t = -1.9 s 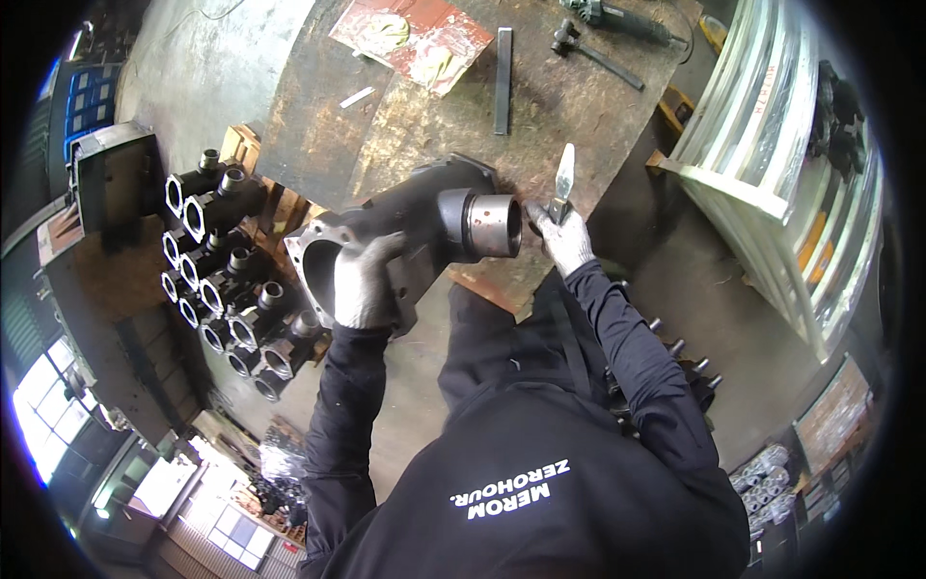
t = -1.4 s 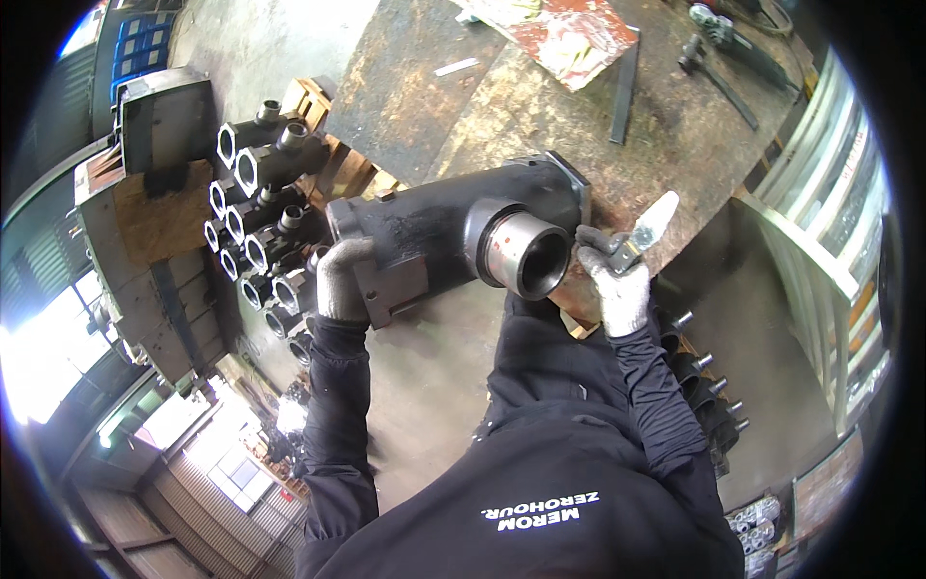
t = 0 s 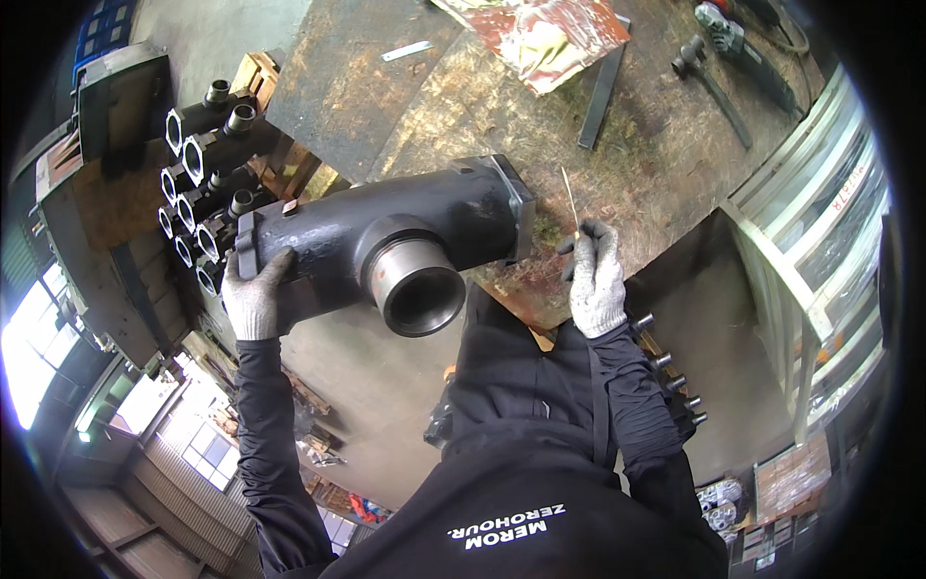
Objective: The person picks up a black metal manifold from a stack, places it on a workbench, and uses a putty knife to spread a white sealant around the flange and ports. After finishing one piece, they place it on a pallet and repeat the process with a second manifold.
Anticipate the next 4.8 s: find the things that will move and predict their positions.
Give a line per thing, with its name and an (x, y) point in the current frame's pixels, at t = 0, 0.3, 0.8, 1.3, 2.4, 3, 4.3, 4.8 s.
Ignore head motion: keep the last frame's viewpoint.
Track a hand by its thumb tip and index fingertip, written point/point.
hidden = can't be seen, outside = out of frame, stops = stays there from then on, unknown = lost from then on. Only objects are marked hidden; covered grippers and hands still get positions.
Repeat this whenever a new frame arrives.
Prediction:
putty knife: (574, 217) (584, 154) (580, 78) (558, 106) (508, 232) (507, 234) (477, 243) (487, 242)
left hand: (284, 254)/(260, 240) (268, 248)/(255, 238) (269, 245)/(259, 234) (268, 243)/(257, 233) (256, 242)/(247, 231) (260, 244)/(247, 235) (254, 237)/(246, 230) (256, 239)/(247, 224)
right hand: (577, 240)/(581, 227) (583, 188)/(597, 159) (591, 113)/(590, 82) (575, 141)/(569, 109) (507, 264)/(513, 238) (506, 264)/(511, 237) (486, 273)/(484, 241) (487, 274)/(489, 248)

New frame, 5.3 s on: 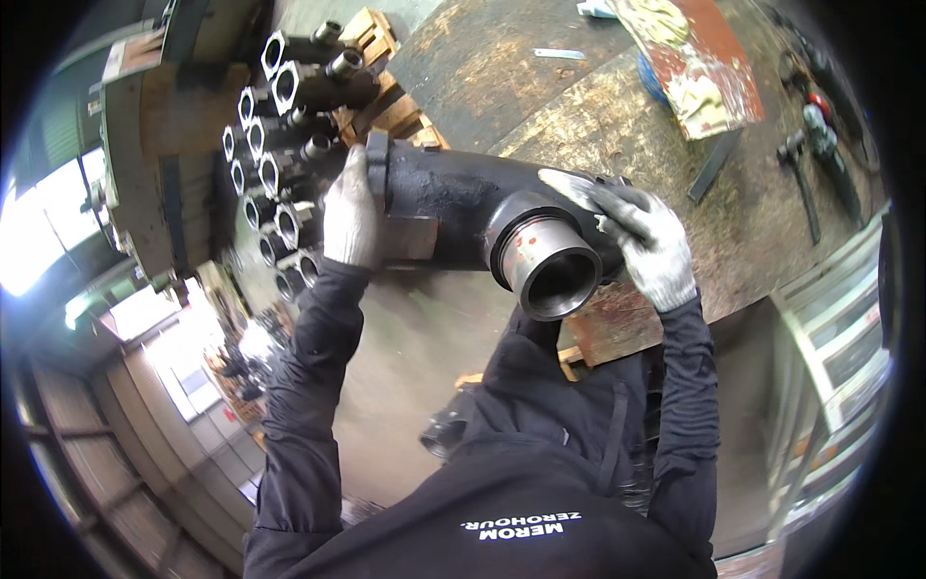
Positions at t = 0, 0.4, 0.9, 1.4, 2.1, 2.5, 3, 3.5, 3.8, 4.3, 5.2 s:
putty knife: (584, 194) (489, 175) (496, 178) (462, 157) (456, 179) (465, 149) (482, 158) (476, 167) (487, 154) (485, 158) (506, 148)
left hand: (364, 150)/(377, 155) (375, 154)/(389, 163) (373, 161)/(382, 170) (369, 157)/(383, 168) (374, 159)/(380, 171) (370, 162)/(378, 173) (366, 162)/(385, 165) (363, 166)/(383, 172) (361, 168)/(379, 174) (362, 166)/(382, 173) (372, 153)/(390, 158)
right hand: (606, 226)/(598, 196) (530, 176)/(498, 167) (535, 173)/(499, 169) (496, 164)/(466, 152) (523, 163)/(466, 165) (509, 157)/(471, 153) (527, 159)/(488, 154) (520, 161)/(483, 156) (518, 161)/(488, 154) (516, 165)/(487, 159) (521, 152)/(516, 142)

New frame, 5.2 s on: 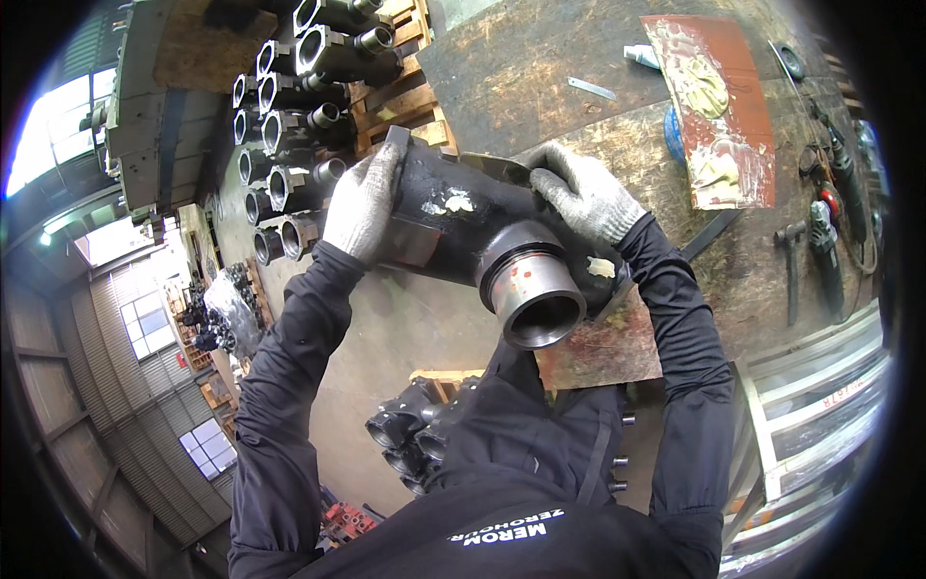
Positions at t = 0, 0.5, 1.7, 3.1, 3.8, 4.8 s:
black metal manifold: (495, 221) (493, 223) (495, 232) (511, 321) (511, 336) (486, 323)
putty knife: (521, 174) (495, 195) (556, 169) (629, 391) (621, 394) (623, 312)
left hand: (389, 148)/(405, 154) (388, 148)/(407, 165) (382, 151)/(399, 160) (440, 424)/(435, 397) (449, 445)/(440, 405) (368, 392)/(363, 387)
right hand: (535, 182)/(532, 170) (508, 184)/(518, 188) (578, 182)/(589, 184) (600, 402)/(597, 404) (585, 408)/(594, 404) (626, 337)/(632, 314)

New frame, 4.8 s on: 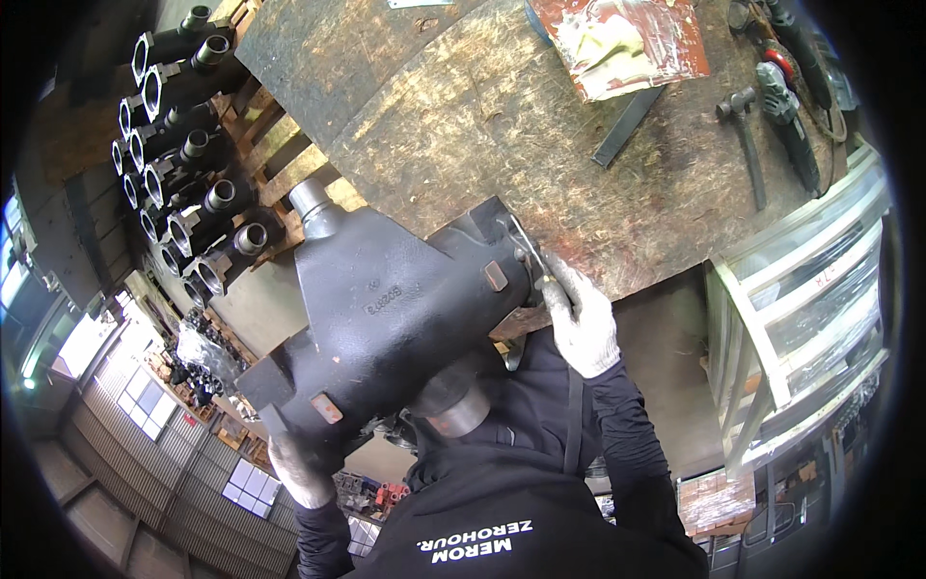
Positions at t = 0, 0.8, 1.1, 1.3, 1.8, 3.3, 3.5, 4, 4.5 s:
black metal manifold: (388, 311) (355, 298) (351, 293) (353, 290) (360, 287) stops
putty knife: (535, 256) (664, 151) (672, 134) (660, 115) (619, 119) (418, 290) (427, 285) (430, 283) (422, 280)
left hand: (293, 432)/(293, 422) (232, 342)/(250, 347) (230, 329)/(250, 327) (234, 324)/(255, 319) (243, 326)/(252, 317) (241, 330)/(262, 330) stops
right hand: (546, 287)/(548, 254) (672, 200)/(681, 166) (680, 183)/(688, 153) (672, 160)/(677, 127) (626, 159)/(625, 130) (440, 316)/(431, 292) (451, 316)/(439, 289) (458, 316)/(440, 285) (447, 309)/(434, 280)

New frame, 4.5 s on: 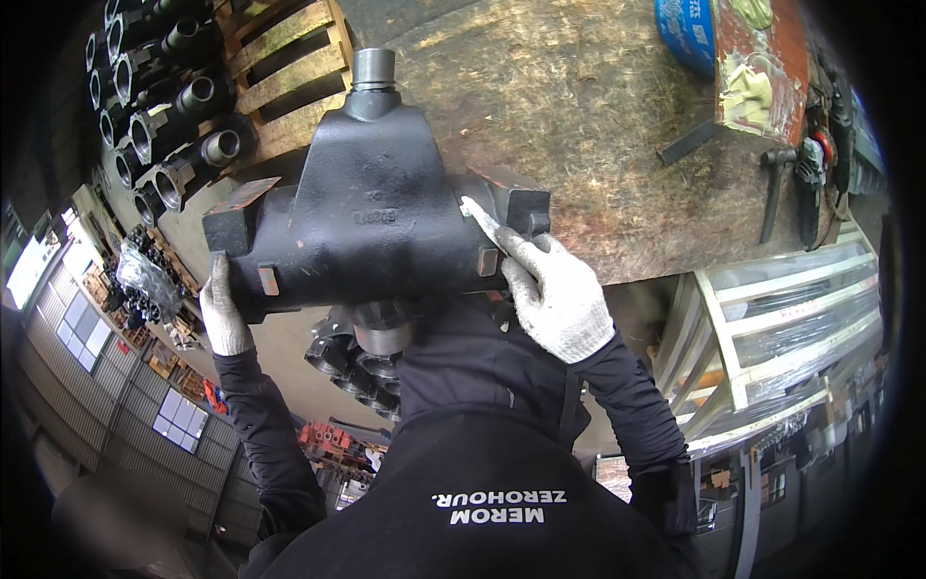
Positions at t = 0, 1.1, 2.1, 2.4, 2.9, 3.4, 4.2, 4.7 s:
right hand: (514, 267)/(506, 232) (510, 265)/(507, 235) (513, 277)/(507, 244) (511, 270)/(506, 235) (505, 274)/(505, 238) (511, 280)/(507, 243) stops

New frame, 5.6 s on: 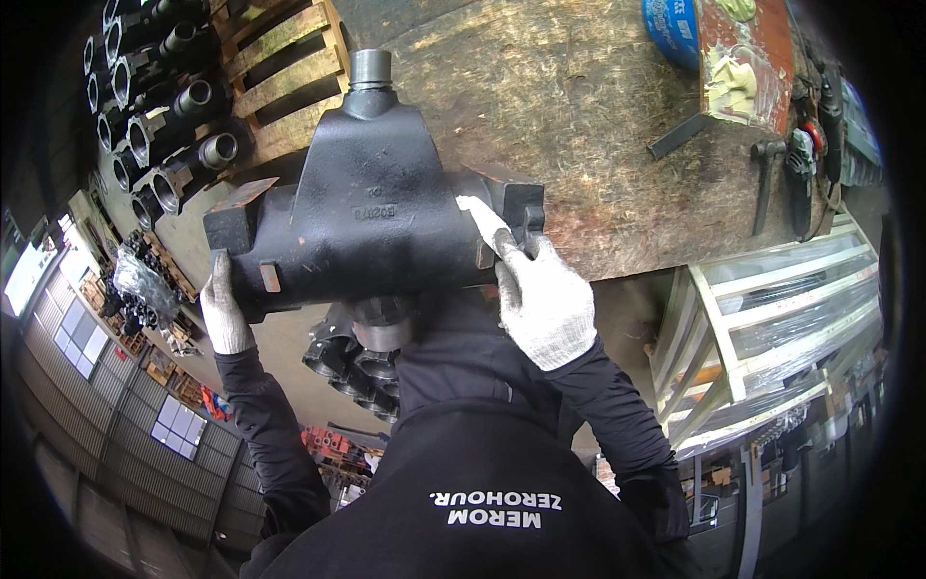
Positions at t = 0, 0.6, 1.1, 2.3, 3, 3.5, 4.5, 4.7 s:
black metal manifold: (375, 221) (375, 220) (374, 222) (377, 221) (375, 222) (395, 236) (467, 269) (470, 266)
putty knife: (492, 229) (489, 231) (491, 230) (518, 233) (524, 247) (527, 261) (690, 176) (707, 133)
left hand: (219, 258)/(238, 258) (219, 258)/(238, 257) (220, 259)/(239, 257) (220, 262)/(241, 259) (217, 263)/(237, 258) (234, 308)/(238, 292) (375, 400)/(359, 358) (377, 405)/(355, 360)
right hand: (504, 269)/(502, 232) (505, 274)/(501, 237) (502, 268)/(505, 234) (543, 263)/(527, 233) (549, 279)/(534, 249) (532, 301)/(530, 266) (655, 215)/(691, 188) (678, 156)/(704, 137)

